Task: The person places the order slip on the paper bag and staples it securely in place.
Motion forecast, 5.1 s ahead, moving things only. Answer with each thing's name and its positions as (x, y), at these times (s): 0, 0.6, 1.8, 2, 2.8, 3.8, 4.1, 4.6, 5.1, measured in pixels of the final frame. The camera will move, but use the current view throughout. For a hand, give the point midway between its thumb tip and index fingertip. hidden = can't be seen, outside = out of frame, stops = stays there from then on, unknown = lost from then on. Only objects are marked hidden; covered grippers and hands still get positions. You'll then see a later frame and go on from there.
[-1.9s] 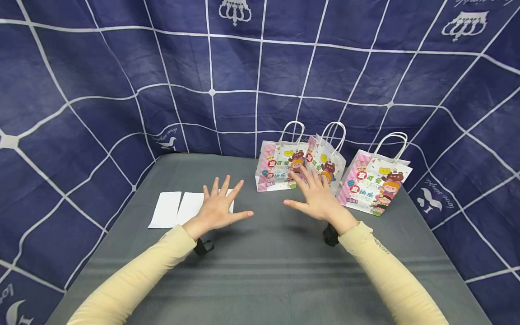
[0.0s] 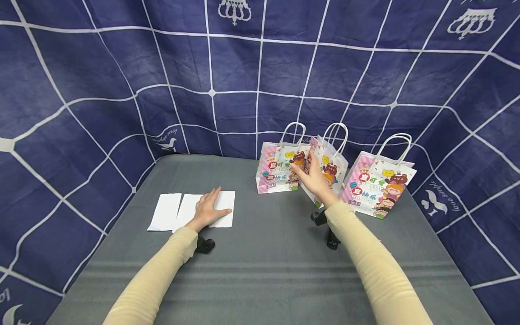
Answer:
colorful cartoon paper bag: (279, 168) (279, 168) (281, 168) (281, 168) (279, 170) (280, 180) (279, 183) (276, 186) (274, 191)
white paper order slip: (223, 208) (223, 207) (225, 206) (226, 206) (225, 210) (246, 196) (258, 191) (268, 198) (270, 196)
left hand: (220, 200) (219, 201) (218, 202) (217, 202) (212, 195) (235, 189) (244, 189) (256, 193) (258, 192)
right hand: (301, 156) (303, 155) (304, 149) (303, 150) (302, 156) (305, 164) (304, 167) (302, 169) (301, 174)

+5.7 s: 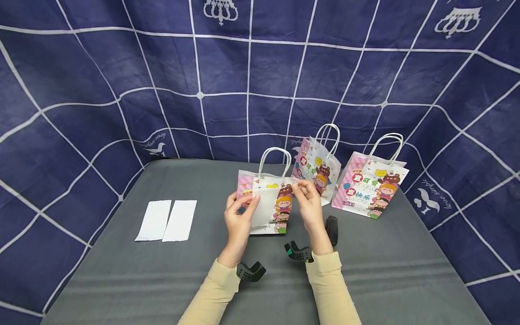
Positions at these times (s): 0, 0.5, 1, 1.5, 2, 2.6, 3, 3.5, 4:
colorful cartoon paper bag: (266, 203) (263, 207) (263, 209) (262, 213) (262, 215) (262, 220) stops
left hand: (253, 199) (251, 200) (251, 201) (236, 194) (245, 201) (249, 207) stops
right hand: (293, 186) (290, 192) (275, 196) (275, 199) (275, 201) (276, 204) (275, 203) (281, 205) (305, 209)

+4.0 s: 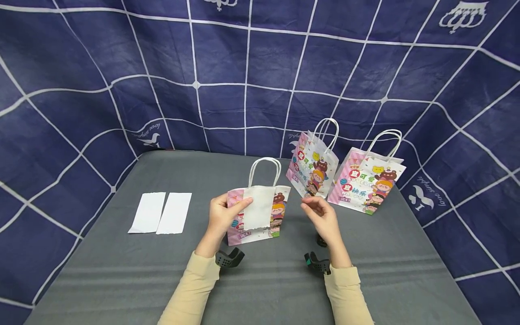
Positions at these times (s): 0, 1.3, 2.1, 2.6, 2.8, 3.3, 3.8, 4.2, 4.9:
black stapler: (323, 238) (325, 229) (325, 229) (322, 227) (318, 227) (313, 227) (308, 226) (306, 217) (300, 202)
right hand: (302, 205) (326, 213) (326, 214) (324, 212) (320, 212) (310, 213) (303, 212) (296, 201) (289, 185)

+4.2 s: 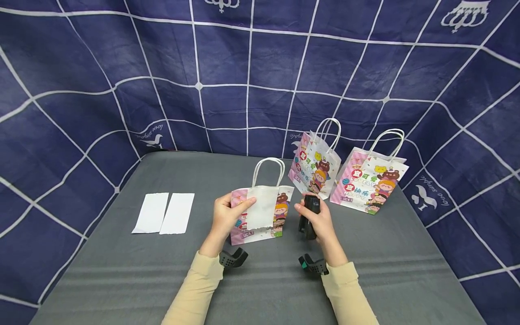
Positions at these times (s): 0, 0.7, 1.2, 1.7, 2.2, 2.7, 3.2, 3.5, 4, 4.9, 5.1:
white paper order slip: (262, 208) (262, 208) (261, 208) (261, 210) (261, 210) (261, 210) (260, 211) (260, 211) (262, 213) (260, 220) (260, 221)
black stapler: (309, 217) (303, 200) (288, 188) (279, 181) (274, 177) (269, 178) (267, 180) stops
right hand: (298, 201) (292, 185) (281, 170) (270, 163) (267, 158) (260, 162) (257, 164) (256, 164) (258, 164) (253, 169) (252, 167)

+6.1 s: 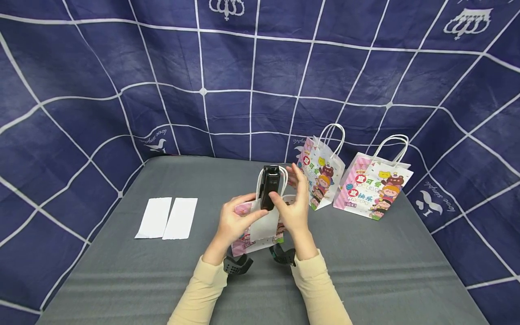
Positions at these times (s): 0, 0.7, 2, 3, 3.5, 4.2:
black stapler: (270, 188) (271, 190) (270, 189) (270, 191) (277, 190) (285, 187)
left hand: (259, 206) (260, 208) (260, 207) (260, 209) (251, 207) (234, 207)
right hand: (281, 178) (273, 205) (270, 205) (270, 207) (275, 203) (286, 193)

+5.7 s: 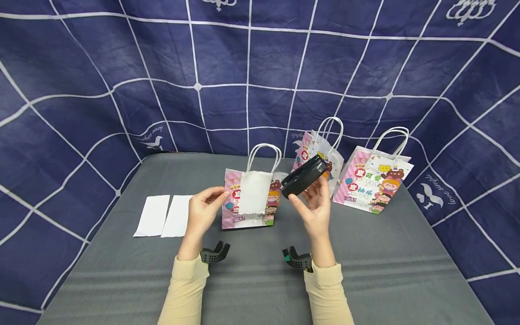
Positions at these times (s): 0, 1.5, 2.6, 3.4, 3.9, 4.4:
colorful cartoon paper bag: (253, 199) (222, 164) (215, 163) stops
white paper order slip: (254, 192) (224, 157) (216, 156) stops
black stapler: (304, 176) (328, 233) (331, 240) stops
left hand: (223, 193) (194, 157) (185, 159) (170, 178) (167, 192) (170, 199)
right hand: (300, 183) (333, 232) stops

